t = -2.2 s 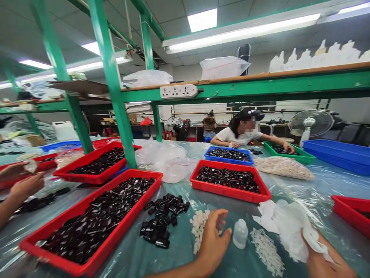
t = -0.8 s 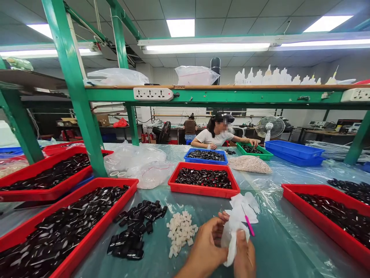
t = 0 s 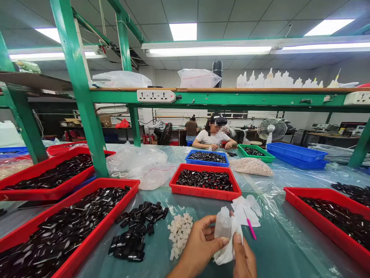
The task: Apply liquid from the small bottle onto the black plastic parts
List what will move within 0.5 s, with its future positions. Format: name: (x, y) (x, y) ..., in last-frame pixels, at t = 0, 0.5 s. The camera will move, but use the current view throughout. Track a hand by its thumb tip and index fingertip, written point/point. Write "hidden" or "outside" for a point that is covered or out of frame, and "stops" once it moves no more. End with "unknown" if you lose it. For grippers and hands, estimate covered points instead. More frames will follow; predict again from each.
small translucent squeeze bottle: (223, 225) (225, 245)
white wiping tissue: (230, 242) (230, 254)
left hand: (235, 243)/(229, 222) (234, 271)/(226, 244)
right hand: (235, 231)/(225, 220) (225, 224)/(212, 222)

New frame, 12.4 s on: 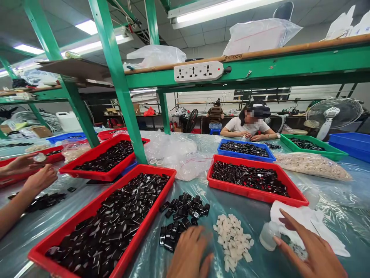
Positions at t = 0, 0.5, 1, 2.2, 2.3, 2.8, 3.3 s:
white wiping tissue: (286, 215) (286, 215) (286, 215) (326, 222) (326, 223) (332, 220) (331, 219)
pink-handled needle tool: hidden (334, 250) (334, 250) (334, 250) (334, 250) (336, 240) (327, 232)
left hand: (209, 254)/(216, 236) (202, 237)/(209, 225) (197, 200)/(197, 193) (304, 213)/(302, 209) (306, 220)/(301, 214) (306, 221)/(303, 219) (304, 218)/(299, 216)

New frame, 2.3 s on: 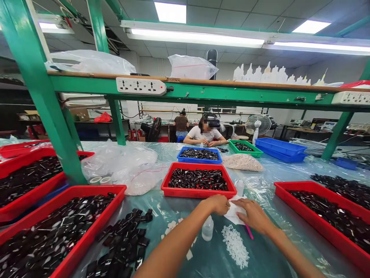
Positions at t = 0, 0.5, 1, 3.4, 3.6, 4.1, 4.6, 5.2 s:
white wiping tissue: (234, 212) (241, 208) (239, 208) (229, 215) stops
pink-handled needle tool: (249, 231) (249, 222) (244, 218) (245, 230) stops
small black plastic part: hidden hidden hidden (181, 256) (193, 275) (195, 271) outside outside
left hand: (233, 212)/(232, 208) (237, 213)/(236, 211) (235, 211)/(233, 210) (185, 267)/(182, 248) outside/(195, 265) outside/(195, 260) outside/(207, 277) outside
right hand: (236, 211)/(231, 201) (253, 224)/(254, 232) (249, 219)/(248, 226) (208, 271)/(204, 252) outside/(194, 256) (200, 270)/(199, 252) outside/(187, 266) (211, 238)/(213, 223)

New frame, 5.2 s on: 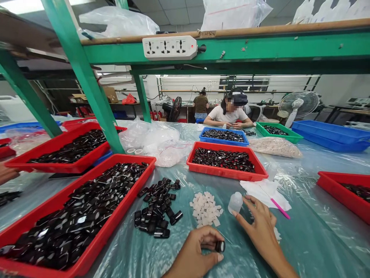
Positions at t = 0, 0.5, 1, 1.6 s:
small translucent squeeze bottle: (235, 203) (243, 208) (252, 219) (246, 232)
small black plastic part: (219, 246) (212, 241) (216, 238) (217, 240)
left hand: (222, 260)/(223, 242) (220, 252)/(218, 244) (223, 246)/(222, 235) (219, 249)/(222, 235)
right hand: (237, 210)/(238, 197) (245, 208)/(243, 201) (258, 215)/(247, 212) (249, 217)/(242, 226)

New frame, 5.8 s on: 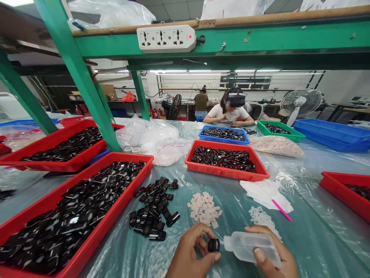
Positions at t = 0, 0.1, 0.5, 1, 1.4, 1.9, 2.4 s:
small translucent squeeze bottle: hidden hidden (248, 219) (235, 211) (238, 215) stops
pink-handled needle tool: (282, 210) (282, 210) (282, 210) (282, 210) (281, 209) (285, 208) (293, 195)

